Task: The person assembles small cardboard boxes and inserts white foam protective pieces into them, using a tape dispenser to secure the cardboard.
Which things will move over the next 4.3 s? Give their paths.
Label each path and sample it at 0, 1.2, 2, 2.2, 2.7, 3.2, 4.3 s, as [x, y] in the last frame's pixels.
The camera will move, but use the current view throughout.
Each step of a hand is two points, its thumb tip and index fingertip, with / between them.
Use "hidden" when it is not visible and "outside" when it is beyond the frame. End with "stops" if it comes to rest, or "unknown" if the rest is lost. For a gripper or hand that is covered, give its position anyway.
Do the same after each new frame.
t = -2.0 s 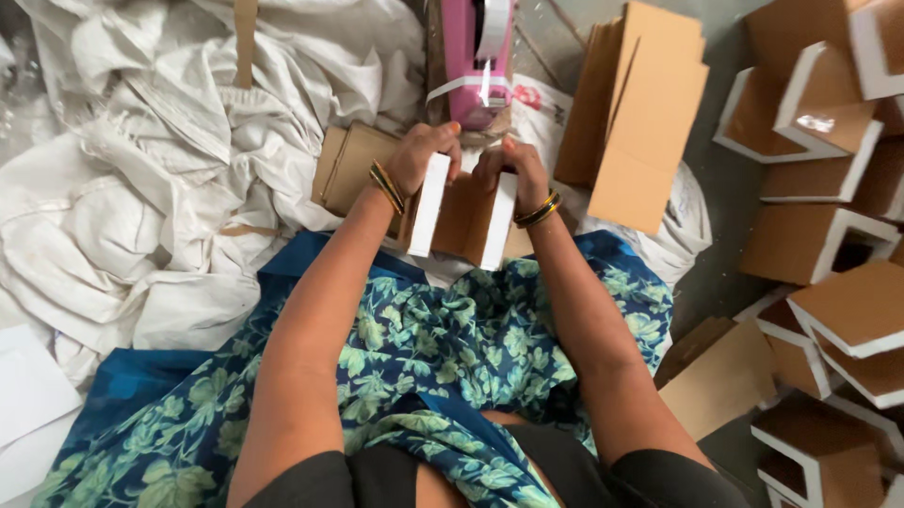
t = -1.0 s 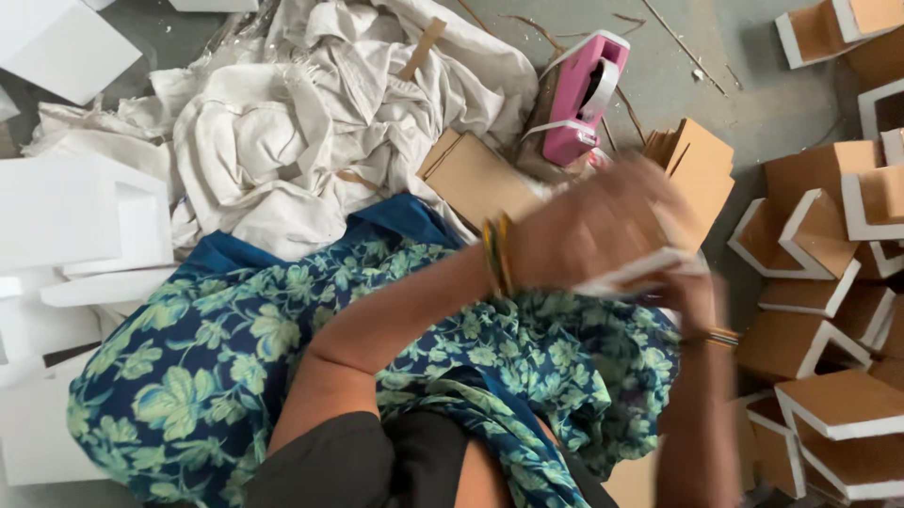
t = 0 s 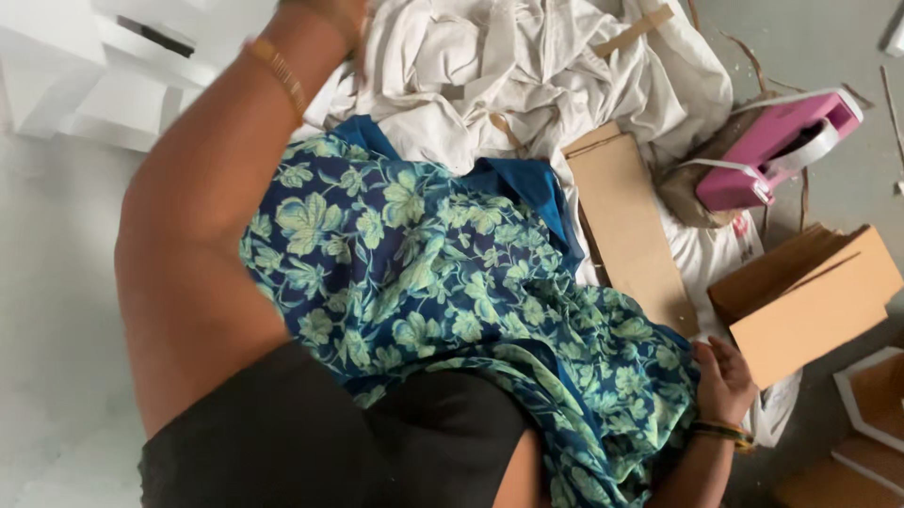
U-shaped white foam piece: hidden [653, 302] [654, 303] [656, 303] [661, 295] [675, 273] [646, 260]
tan flat cardboard sheet: [631, 236] [631, 236] [631, 236] [629, 211] [646, 218] [634, 207] [628, 188]
left hand: [407, 107]/[414, 36] [593, 216]/[595, 172] [589, 189]/[591, 171] [590, 194]/[596, 178] [640, 200]/[633, 189] [625, 179]/[635, 157] [632, 243]/[640, 204]
right hand: [705, 347]/[712, 337] [683, 326]/[730, 316] [685, 328]/[731, 317] [687, 327]/[733, 315] [695, 317]/[743, 301] [706, 308]/[754, 284] [736, 322]/[843, 354]

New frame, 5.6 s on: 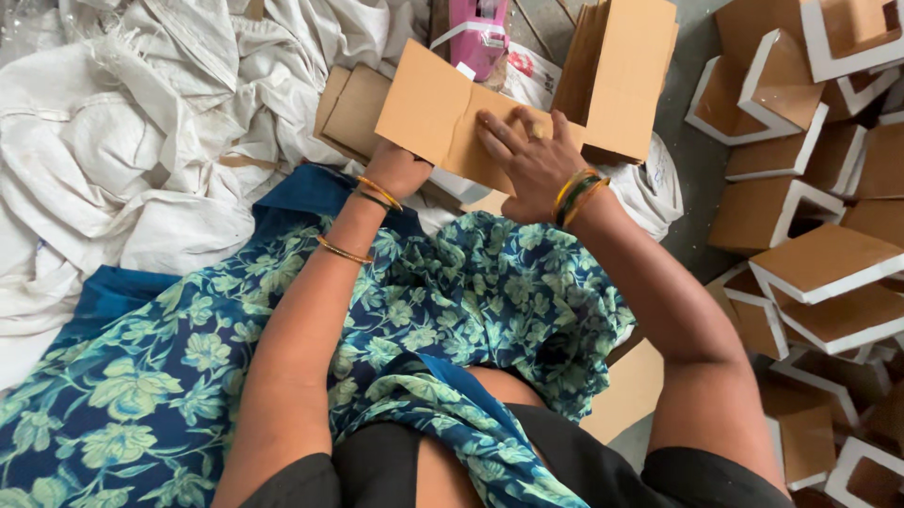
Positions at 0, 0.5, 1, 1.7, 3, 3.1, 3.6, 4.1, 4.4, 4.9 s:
U-shaped white foam piece: [455, 183] [455, 184] [439, 140] [476, 131] [469, 154] [468, 153] [461, 131] [460, 130] [457, 129] [460, 140]
orange-brown creased cardboard strip: [473, 124] [502, 136] [480, 133] [484, 135] [469, 160] [468, 160] [461, 139] [461, 134] [459, 133] [466, 146]
left hand: [432, 151]/[438, 133] [433, 152]/[429, 90] [431, 137]/[408, 99] [435, 136]/[419, 105] [462, 112]/[450, 95] [458, 111]/[446, 96] [466, 95]/[461, 48] [460, 107]/[460, 77] [457, 105]/[469, 62] [460, 111]/[464, 82]
right hand: [509, 208]/[479, 123] [483, 203]/[470, 139] [467, 201]/[479, 157] [549, 98]/[542, 79] [474, 145]/[472, 122] [487, 131]/[494, 95] [474, 117]/[482, 77] [533, 107]/[509, 84] [522, 100]/[499, 72] [538, 52]/[534, 36]

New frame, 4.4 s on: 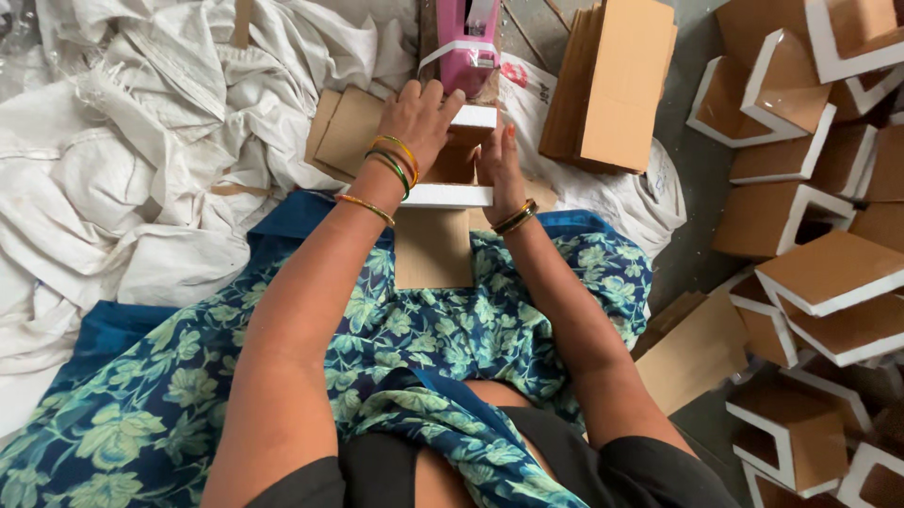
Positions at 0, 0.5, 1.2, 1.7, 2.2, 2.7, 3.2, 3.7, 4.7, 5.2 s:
U-shaped white foam piece: [449, 157] [452, 167] [452, 157] [459, 147] [456, 158] [459, 162] [452, 159] [472, 158] [462, 160] [461, 164]
orange-brown creased cardboard strip: [452, 159] [459, 173] [455, 161] [466, 150] [464, 162] [464, 167] [460, 163] [485, 167] [465, 170] [460, 171]
left hand: [448, 133]/[459, 93] [452, 139]/[454, 112] [460, 133]/[454, 105] [481, 136]/[457, 101] [458, 134]/[454, 103] [455, 145]/[452, 108] [441, 141]/[444, 106] [481, 137]/[479, 94] [447, 148]/[411, 76] [435, 140]/[420, 72]
right hand: [510, 128]/[489, 100] [526, 80]/[523, 64] [489, 147]/[487, 149] [476, 154]/[470, 155] [493, 78]/[491, 78] [486, 106]/[478, 101] [471, 148]/[460, 121] [478, 141]/[477, 94] [476, 143]/[481, 110] [483, 149]/[482, 112]

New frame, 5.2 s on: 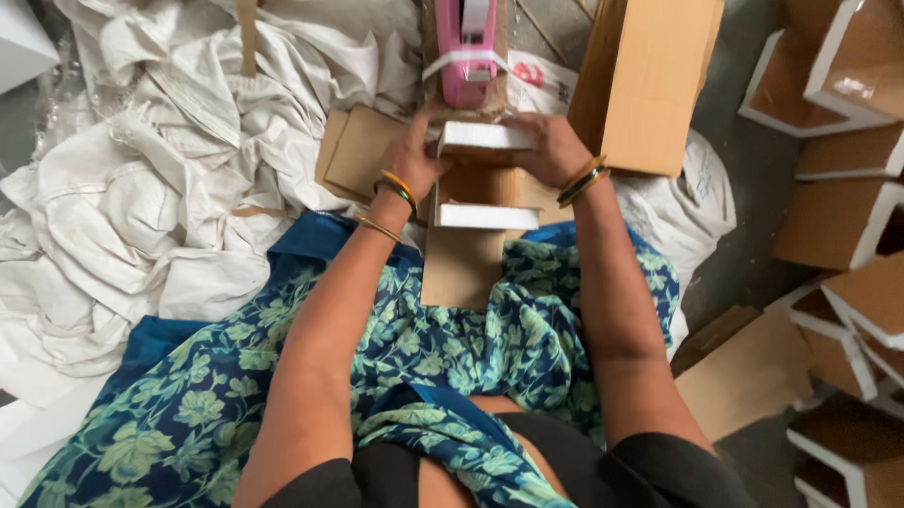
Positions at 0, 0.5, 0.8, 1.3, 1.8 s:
U-shaped white foam piece: [483, 176] [484, 177] [488, 183] [480, 182] [464, 264]
orange-brown creased cardboard strip: [483, 183] [481, 181] [487, 186] [482, 184] [488, 244]
left hand: [458, 155]/[439, 94] [473, 108]/[459, 117] [469, 131]/[453, 121] [464, 181]/[428, 142] [479, 203]/[482, 180]
right hand: [503, 160]/[501, 126] [499, 161]/[501, 128] [498, 166]/[499, 133] [499, 165]/[503, 133] [490, 218]/[486, 137]

